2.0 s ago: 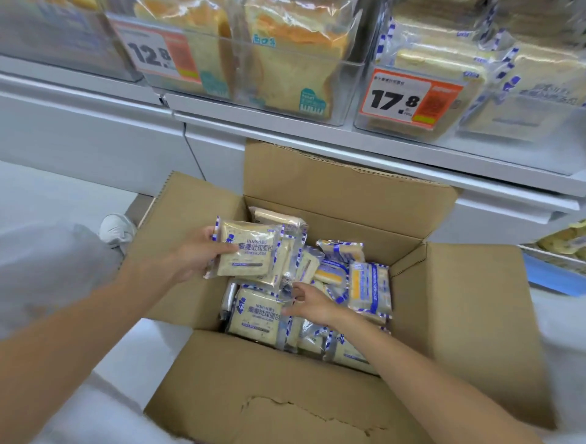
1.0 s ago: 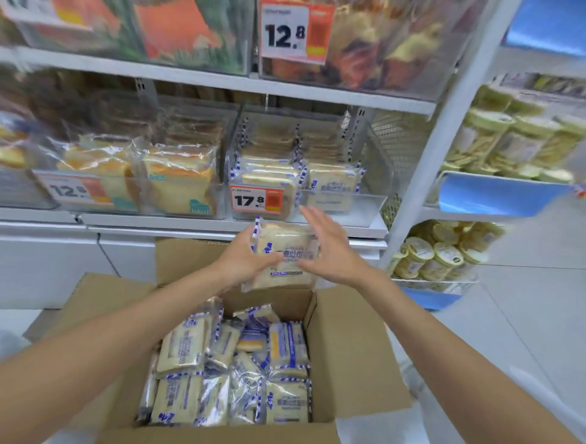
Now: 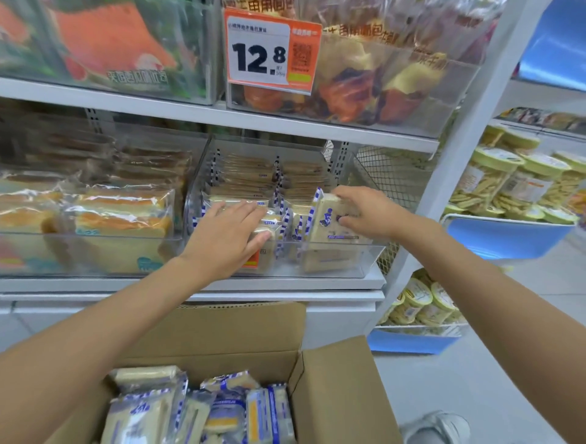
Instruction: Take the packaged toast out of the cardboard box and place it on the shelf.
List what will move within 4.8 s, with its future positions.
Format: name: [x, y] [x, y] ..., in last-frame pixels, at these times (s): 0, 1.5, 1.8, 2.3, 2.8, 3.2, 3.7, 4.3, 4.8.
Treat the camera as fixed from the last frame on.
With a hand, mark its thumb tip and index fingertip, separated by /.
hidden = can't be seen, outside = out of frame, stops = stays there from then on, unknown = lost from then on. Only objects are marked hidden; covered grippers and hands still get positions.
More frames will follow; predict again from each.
toast packet with blue checked edges: [333, 235] [316, 251] stops
toast packet with blue checked edges: [269, 414] [269, 414] [269, 414] [254, 417] [197, 438] [141, 416] [153, 425] [159, 409] [174, 410]
toast packet with blue checked edges: [229, 382] [229, 382] [229, 382] [229, 382] [229, 382] [230, 389] [179, 416] [212, 392] [207, 411]
left hand: [267, 232]/[260, 215] [255, 270]/[253, 270] [172, 388]/[173, 396] [159, 430]/[164, 432] [191, 433]/[188, 428] [133, 414]/[136, 408] [169, 391]/[166, 402] [167, 416]/[161, 396] [187, 438]/[188, 400]
right hand: [336, 220]/[327, 196] [289, 258]/[289, 256] [250, 395]/[247, 387] outside/[253, 415] [215, 418]/[216, 406] [242, 406]/[243, 375] [183, 439]/[179, 422] [225, 395]/[227, 374] [200, 406]/[212, 362]

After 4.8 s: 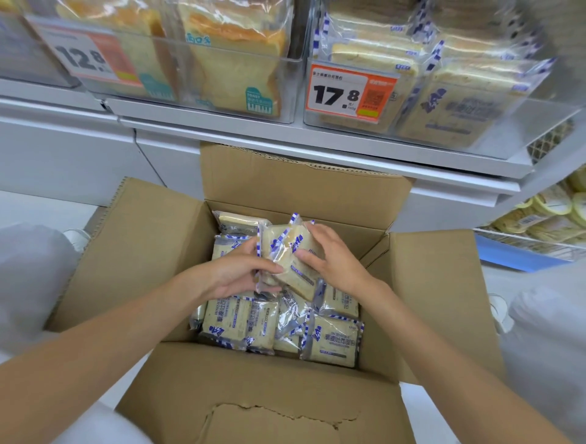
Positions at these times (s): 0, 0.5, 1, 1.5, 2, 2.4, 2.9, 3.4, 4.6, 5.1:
toast packet with blue checked edges: [273, 249] [331, 225] outside outside outside outside hidden hidden hidden hidden
toast packet with blue checked edges: [299, 258] [345, 236] outside outside outside outside hidden hidden hidden hidden
left hand: [287, 271]/[283, 245] [335, 241]/[333, 218] [488, 67]/outside [463, 56]/[461, 26] [490, 54]/[464, 26] [473, 33]/[457, 2] [468, 34]/[449, 0] [466, 36]/[443, 0] [425, 5]/outside [255, 238]/[253, 237]
right hand: [296, 251]/[304, 220] [329, 249]/[341, 210] [580, 41]/outside outside [530, 13]/outside outside outside [465, 4]/outside [461, 1]/[462, 11] [319, 268]/[315, 267]

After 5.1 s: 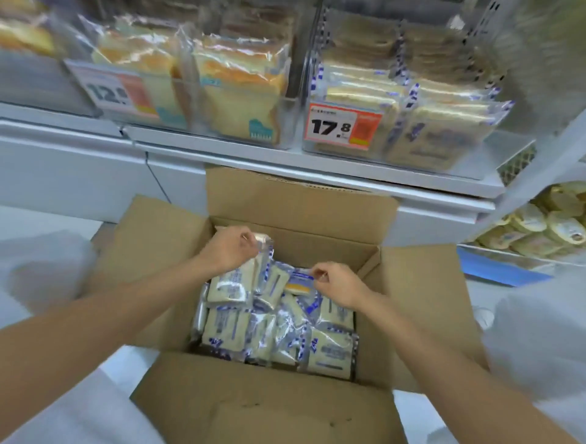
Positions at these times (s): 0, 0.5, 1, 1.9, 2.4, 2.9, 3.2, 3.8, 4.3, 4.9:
toast packet with blue checked edges: [233, 282] [233, 281] [256, 275] [216, 261] [305, 222] [520, 26] [530, 74] [517, 98] hidden hidden
toast packet with blue checked edges: [225, 330] [225, 330] [225, 330] [276, 288] [321, 232] [559, 12] [546, 65] [528, 100] hidden hidden
left hand: [255, 252]/[253, 251] [218, 280]/[220, 275] [249, 271]/[226, 234] [216, 261]/[199, 259] [315, 225]/[298, 212] [435, 91]/[437, 37] [445, 97]/[450, 75] [446, 98]/[450, 75] [446, 99]/[448, 75] [452, 84]/[435, 71]
right hand: [314, 281]/[310, 280] [246, 295]/[262, 291] [274, 269]/[263, 263] [295, 280]/[289, 263] [326, 249]/[358, 204] [521, 71]/outside [532, 85]/outside [513, 70]/[537, 50] [466, 74]/[482, 48] [464, 83]/[465, 79]

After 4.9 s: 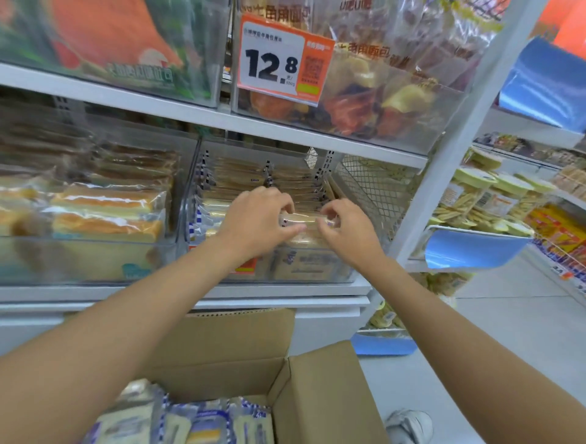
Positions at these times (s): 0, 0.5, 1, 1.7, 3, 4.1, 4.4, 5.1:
toast packet with blue checked edges: hidden outside outside outside outside [215, 294] [254, 195] [233, 138]
toast packet with blue checked edges: outside outside outside outside [211, 408] [228, 293] [258, 184] [235, 143]
left hand: [309, 225]/[295, 211] [133, 424]/[127, 430] outside outside outside/[99, 434] [203, 285]/[189, 269] [198, 204]/[190, 166] [190, 203]/[196, 163]
right hand: [319, 218]/[320, 213] [224, 424]/[218, 422] outside outside [222, 411]/[218, 393] [228, 288]/[233, 275] [256, 178]/[265, 185] [232, 142]/[251, 135]

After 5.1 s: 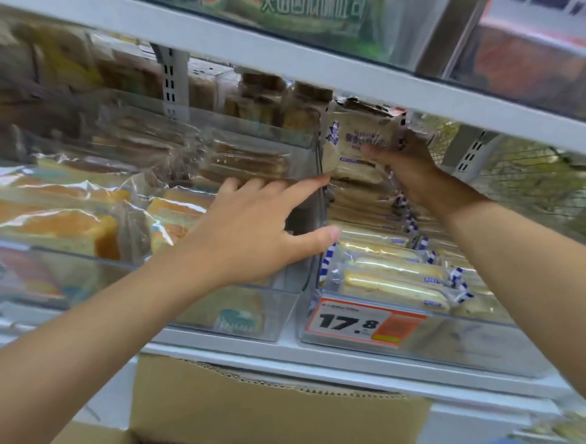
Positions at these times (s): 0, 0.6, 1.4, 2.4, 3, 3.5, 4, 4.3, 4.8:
toast packet with blue checked edges: hidden hidden hidden outside outside outside outside outside [400, 190]
toast packet with blue checked edges: outside outside outside outside outside outside outside outside [402, 186]
left hand: [337, 228]/[333, 167] [339, 226]/[332, 167] [340, 231]/[326, 174] outside outside outside outside outside/[278, 435] [339, 213]/[314, 176]
right hand: [358, 145]/[378, 137] [358, 145]/[400, 126] [352, 192]/[361, 156] outside outside outside outside outside [413, 177]/[416, 180]

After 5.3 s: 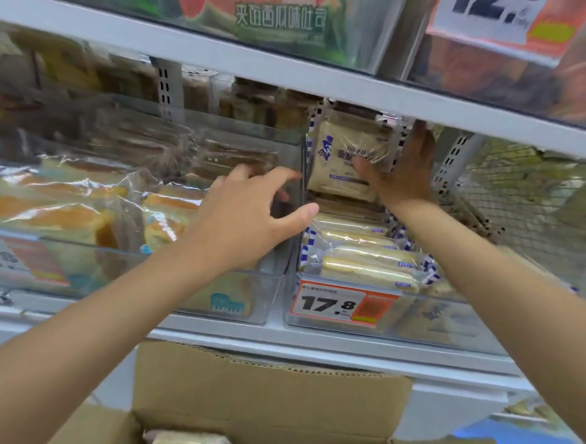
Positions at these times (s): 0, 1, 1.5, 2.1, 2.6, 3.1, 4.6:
toast packet with blue checked edges: outside outside outside outside outside outside [373, 181]
toast packet with blue checked edges: outside outside outside outside outside outside [377, 189]
left hand: [316, 203]/[304, 174] [324, 211]/[297, 187] outside outside outside outside [386, 203]/[335, 169]
right hand: [355, 155]/[417, 115] [331, 191]/[347, 161] outside outside outside outside [402, 182]/[414, 171]

